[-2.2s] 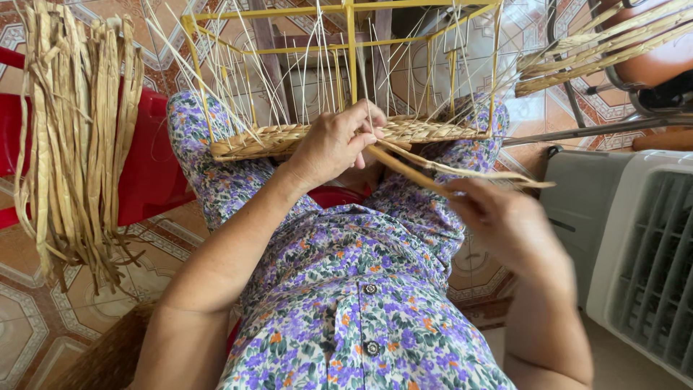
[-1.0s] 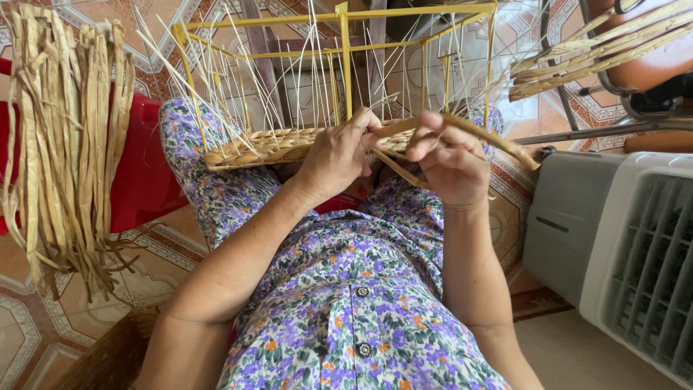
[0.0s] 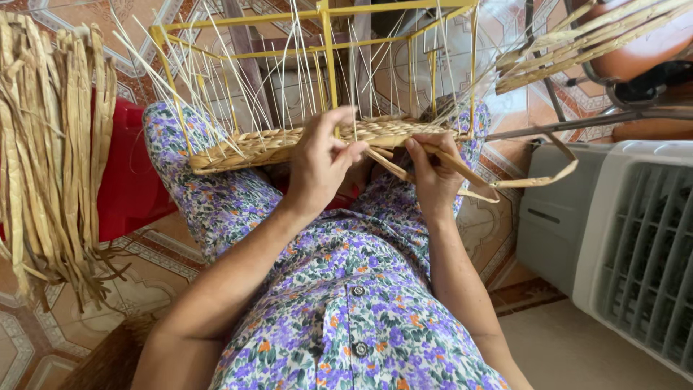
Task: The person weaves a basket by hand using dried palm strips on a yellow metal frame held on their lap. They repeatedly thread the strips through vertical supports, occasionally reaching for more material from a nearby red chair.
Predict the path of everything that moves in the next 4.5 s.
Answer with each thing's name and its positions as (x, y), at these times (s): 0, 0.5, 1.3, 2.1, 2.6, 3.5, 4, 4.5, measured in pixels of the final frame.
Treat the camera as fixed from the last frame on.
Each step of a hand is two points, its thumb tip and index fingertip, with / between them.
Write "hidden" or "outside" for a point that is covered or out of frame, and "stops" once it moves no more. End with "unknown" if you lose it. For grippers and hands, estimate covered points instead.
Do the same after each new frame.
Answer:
long dried palm strip: (466, 171) (449, 135) (404, 152) (407, 186) (413, 185) (471, 160) (484, 102) (503, 137)
dried palm strip: (403, 173) (416, 186) (457, 118) (429, 135) (445, 135) (433, 138) (435, 155) (458, 176)
left hand: (366, 144)/(359, 128) (374, 126)/(368, 119) (382, 147)/(382, 138) (392, 141)/(396, 126) (399, 131)/(396, 125) (394, 137)/(396, 132) (406, 125)/(404, 126) (421, 134)/(424, 128)
right hand: (411, 141)/(418, 142) (384, 167)/(388, 150) (414, 128)/(414, 112) (425, 143)/(436, 131) (436, 148)/(442, 137) (419, 137)/(421, 120) (466, 146)/(463, 149) (475, 137)/(483, 127)

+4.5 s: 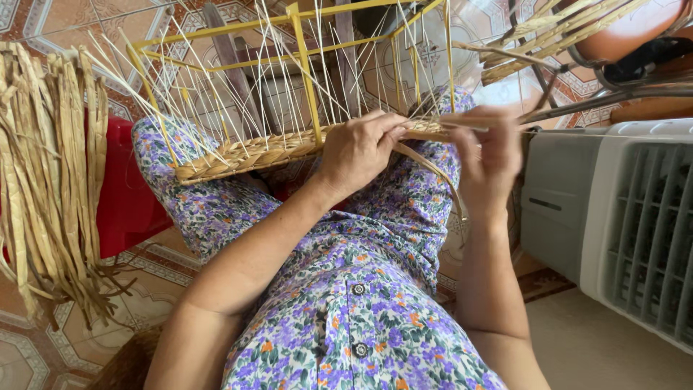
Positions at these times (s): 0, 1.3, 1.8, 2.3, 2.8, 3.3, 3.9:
yellow metal basket frame with woven base: (306, 92) (304, 94) (304, 96) (304, 92) (300, 93) (285, 106) (285, 106)
long dried palm strip: (466, 130) (449, 136) (429, 160) (444, 146) (436, 154) (424, 155) (424, 155)
dried palm strip: (435, 171) (487, 82) (488, 97) (455, 135) (442, 137) (446, 130) (446, 130)
left hand: (402, 131)/(405, 125) (399, 129)/(391, 125) (400, 129)/(397, 122) (410, 133)/(412, 131) (384, 125)/(389, 117) (52, 176)/(46, 173) (61, 175)/(52, 178)
right hand: (451, 131)/(459, 120) (433, 136)/(432, 126) (479, 117)/(468, 122) (449, 148)/(458, 126) (463, 144)/(468, 148) (542, 160)/(548, 152) (501, 171)/(505, 158)

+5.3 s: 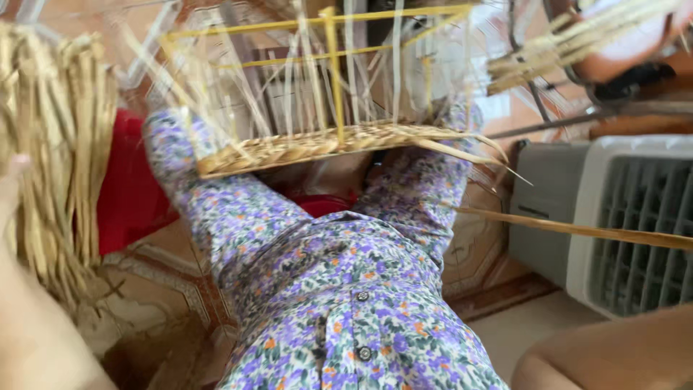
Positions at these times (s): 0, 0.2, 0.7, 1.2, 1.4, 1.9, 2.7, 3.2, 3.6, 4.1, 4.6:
long dried palm strip: (455, 153) (455, 153) (446, 149) (439, 151) (435, 151) (439, 157) (490, 141) (471, 156) (472, 155) (475, 162) (456, 161)
dried palm strip: (471, 135) (471, 135) (445, 136) (454, 139) (457, 141) (465, 145) (461, 170) (459, 184) (458, 184) hidden hidden
long straight dried palm strip: (579, 230) (599, 255) (441, 137) (433, 82) (426, 66) (435, 81) (442, 64) (470, 143) (486, 147) (596, 215) (557, 101)
left hand: (54, 146)/(64, 144) (120, 141)/(127, 137) (426, 141)/(427, 126) (417, 151)/(413, 150) (415, 157)/(412, 156) (424, 131)/(416, 125) (433, 139)/(433, 128) (434, 128)/(435, 131) (438, 143)/(432, 125) (450, 143)/(446, 136) (444, 140)/(445, 118)
right hand: outside (646, 219)/(654, 213) (451, 148)/(454, 135) (435, 147)/(437, 127) (427, 148)/(430, 131) (446, 169)/(458, 162) (455, 125)/(458, 120) (480, 145)/(483, 126) (509, 126)/(515, 124) (483, 155)/(487, 143) (449, 137)/(450, 123)

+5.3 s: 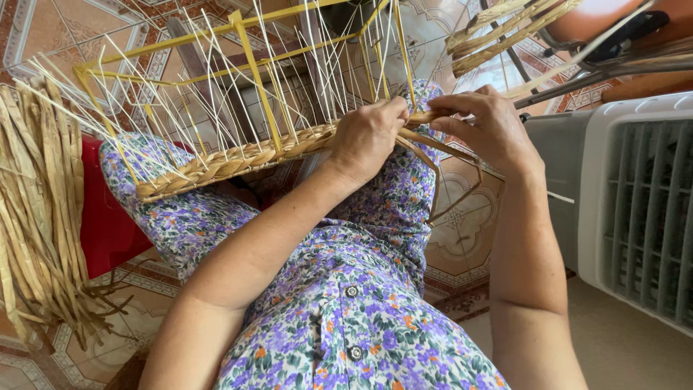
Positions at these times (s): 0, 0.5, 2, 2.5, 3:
long dried palm strip: (449, 149) (431, 142) (443, 85) (378, 43) (411, 53)
long straight dried palm strip: (476, 106) (452, 111) (445, 119) (397, 44) (399, 45)
left hand: (406, 109)/(403, 113) (416, 105)/(411, 104) (427, 125)/(415, 120) (410, 102)/(404, 110) (407, 102)/(397, 100)
right hand: (438, 119)/(440, 98) (428, 134)/(443, 118) (434, 102)/(428, 84) (414, 83)/(396, 75) (434, 108)/(431, 82)

